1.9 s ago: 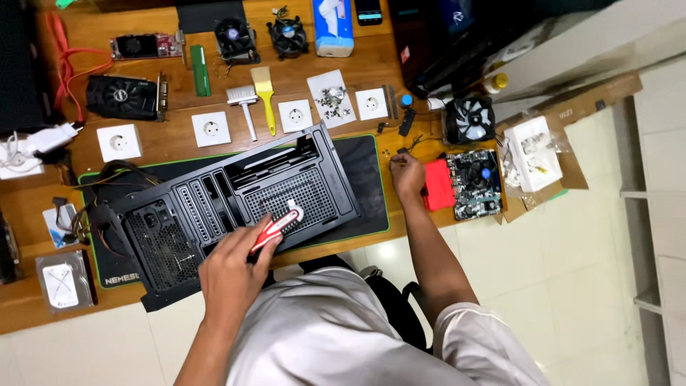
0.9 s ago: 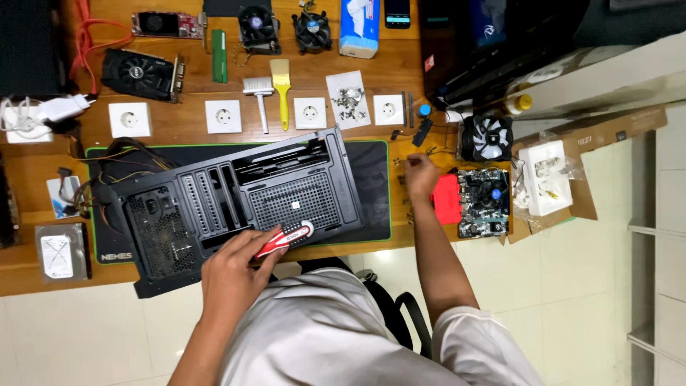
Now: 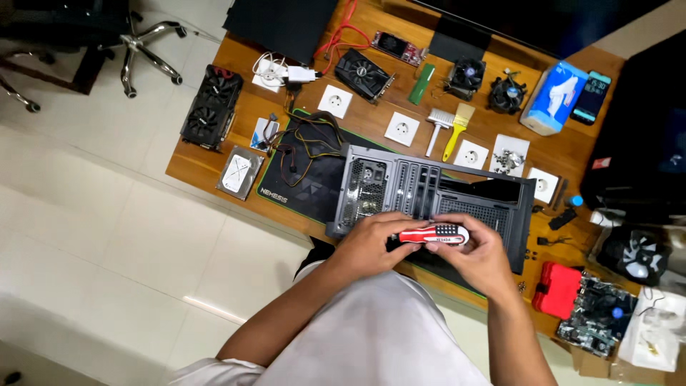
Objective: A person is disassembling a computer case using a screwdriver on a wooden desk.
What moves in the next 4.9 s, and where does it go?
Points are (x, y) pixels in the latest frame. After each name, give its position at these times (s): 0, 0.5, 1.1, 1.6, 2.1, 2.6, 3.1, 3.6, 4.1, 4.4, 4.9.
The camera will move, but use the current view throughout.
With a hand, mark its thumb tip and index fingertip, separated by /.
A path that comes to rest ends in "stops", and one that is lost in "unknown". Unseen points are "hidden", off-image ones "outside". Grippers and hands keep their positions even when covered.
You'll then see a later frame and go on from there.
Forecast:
red and white screwdriver: (427, 234) (427, 223) (412, 227) (407, 228) (403, 228) (399, 231) (399, 226) (396, 228) (398, 226) (387, 232) (370, 238)
left hand: (419, 246)/(427, 224) (328, 187)/(338, 175) (345, 199)/(355, 195) (357, 215)/(367, 212) (375, 237)/(380, 227) (375, 234)/(380, 231) (332, 197)/(351, 192) (359, 224)/(374, 227) (370, 234)/(377, 230) (371, 238)/(375, 231) (370, 234)/(371, 231)
right hand: (431, 247)/(439, 216) (437, 229)/(448, 208) (417, 237)/(424, 216) (408, 237)/(414, 215) (404, 238)/(408, 216) (399, 244)/(406, 216) (399, 238)/(406, 207) (394, 238)/(402, 207) (395, 236)/(403, 204) (377, 241)/(385, 210) (364, 250)/(360, 220)

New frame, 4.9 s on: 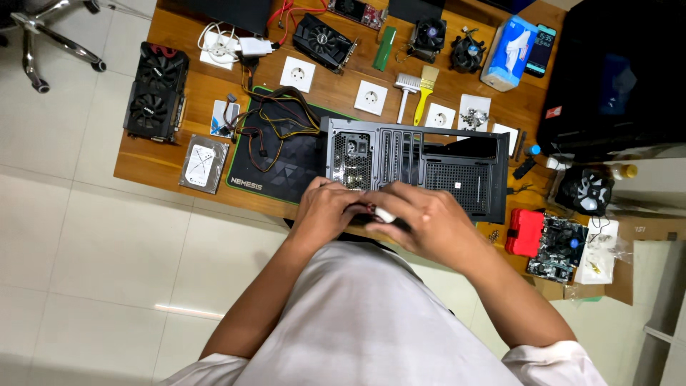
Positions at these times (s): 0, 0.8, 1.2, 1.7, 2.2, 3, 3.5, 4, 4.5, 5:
red and white screwdriver: (375, 212) (376, 208) (378, 207) hidden hidden hidden hidden (384, 199) (382, 195) (380, 201)
left hand: (362, 209)/(363, 206) (359, 213)/(364, 200) (361, 216)/(365, 200) (370, 224)/(380, 208) (370, 217)/(380, 218) (369, 215)/(386, 205) (374, 214)/(389, 204) (381, 215)/(387, 197) (388, 220)/(389, 195) (378, 217)/(383, 205)
right hand: (370, 225)/(362, 196) (383, 229)/(379, 212) (380, 219)/(382, 206) (372, 230)/(371, 229) (361, 238)/(365, 215) (376, 233)/(371, 224) (382, 223)/(376, 222) (398, 221)/(385, 213) (392, 223)/(384, 217) (392, 221)/(372, 221)

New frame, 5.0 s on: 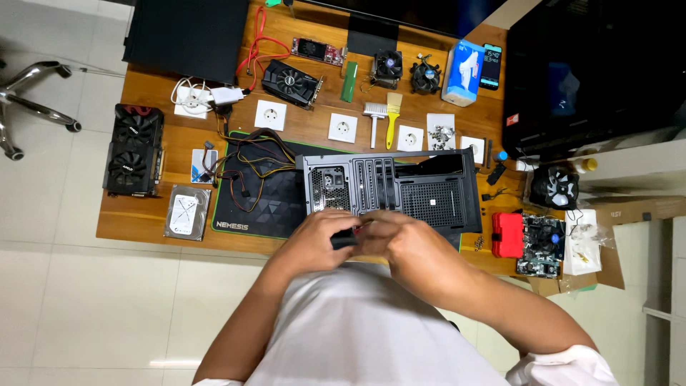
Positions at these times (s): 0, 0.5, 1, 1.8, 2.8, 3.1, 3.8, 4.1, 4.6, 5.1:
red and white screwdriver: (358, 231) (355, 233) (352, 236) (323, 216) (292, 198) (306, 201) (387, 202) (407, 215) stops
left hand: (359, 245)/(363, 233) (357, 244)/(358, 233) (359, 248)/(359, 232) (340, 231)/(322, 217) (310, 207)/(293, 195) (328, 211)/(310, 197) (400, 213)/(390, 200) (419, 224)/(409, 211) (425, 224)/(418, 218) (420, 224)/(414, 219)
right hand: (372, 249)/(353, 251) (373, 247)/(352, 257) (364, 255)/(354, 245) (350, 242)/(348, 234) (347, 237)/(345, 233) (370, 236)/(372, 228) (510, 231)/(515, 227) (495, 218)/(497, 213) (476, 202)/(474, 200) (483, 202)/(481, 199)

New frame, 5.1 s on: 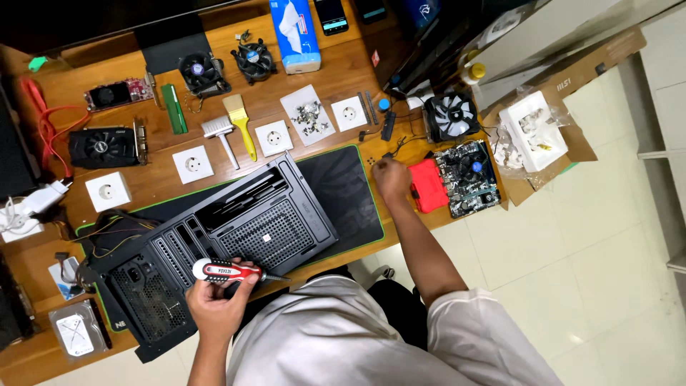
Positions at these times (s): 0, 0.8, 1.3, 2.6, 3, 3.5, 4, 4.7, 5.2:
red and white screwdriver: (235, 271) (215, 270) (188, 298) (133, 366) (130, 372) outside outside outside outside
black computer case: (219, 251) (219, 251) (219, 251) (212, 255) (226, 249) (232, 245) (233, 244) (218, 251) (216, 246)
left hand: (254, 275)/(243, 274) (210, 288)/(207, 263) (85, 327)/(104, 315) (92, 263)/(148, 238) (116, 260)/(164, 235) (128, 255)/(166, 239) (128, 253)/(164, 239) (108, 269)/(152, 244) (106, 273)/(144, 247)
right hand: (379, 168)/(377, 165) (271, 257)/(273, 234) (186, 299)/(196, 270) (134, 372)/(144, 344) (132, 379)/(140, 353) outside/(105, 369) outside outside outside

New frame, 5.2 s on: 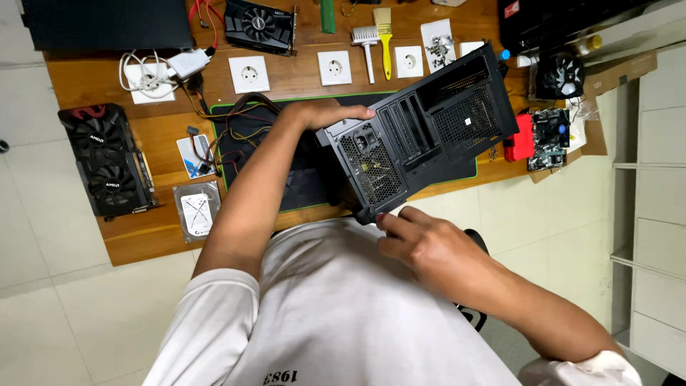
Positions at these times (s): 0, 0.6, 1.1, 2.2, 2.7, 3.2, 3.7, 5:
red and white screwdriver: (383, 220) (387, 216) (387, 215) (393, 222) (396, 223) (394, 219) stops
right hand: (392, 244)/(385, 243) (396, 239)/(397, 236) (402, 229)/(394, 231) (402, 231)/(403, 225) (405, 230)/(398, 223) (402, 226)/(396, 226) (408, 231)/(405, 216) (401, 232)/(397, 227)

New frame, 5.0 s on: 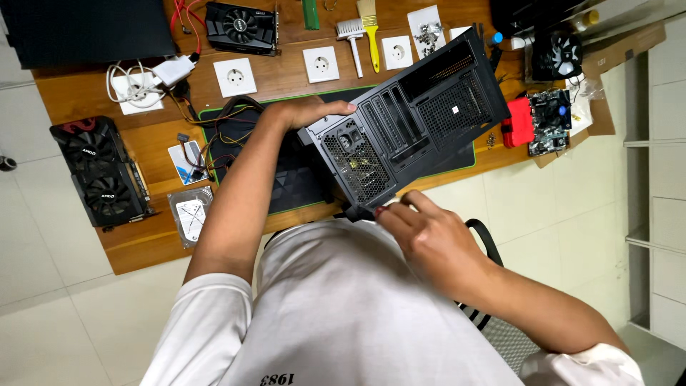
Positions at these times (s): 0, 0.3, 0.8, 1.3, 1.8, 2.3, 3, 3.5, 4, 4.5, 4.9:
red and white screwdriver: (382, 212) (383, 213) (381, 214) (383, 218) (388, 217) (405, 197) (377, 208) (370, 221) (372, 206) (369, 216) (371, 221)
left hand: (352, 106)/(329, 122) (354, 109)/(330, 121) (357, 110)/(330, 119) (354, 109)/(330, 121) (353, 106)/(331, 122) (354, 110)/(331, 121) (354, 108)/(329, 119) (354, 101)/(332, 117) (344, 123)/(330, 138) (330, 122)/(327, 129) (328, 147)/(334, 125)
right hand: (388, 228)/(383, 223) (379, 226)/(388, 190) (382, 229)/(392, 214) (386, 230)/(393, 222) (396, 228)/(397, 222) (409, 211)/(405, 181) (370, 213)/(372, 208) (371, 220)/(375, 218) (372, 214)/(372, 208) (374, 221)/(380, 218) (370, 222)/(383, 221)

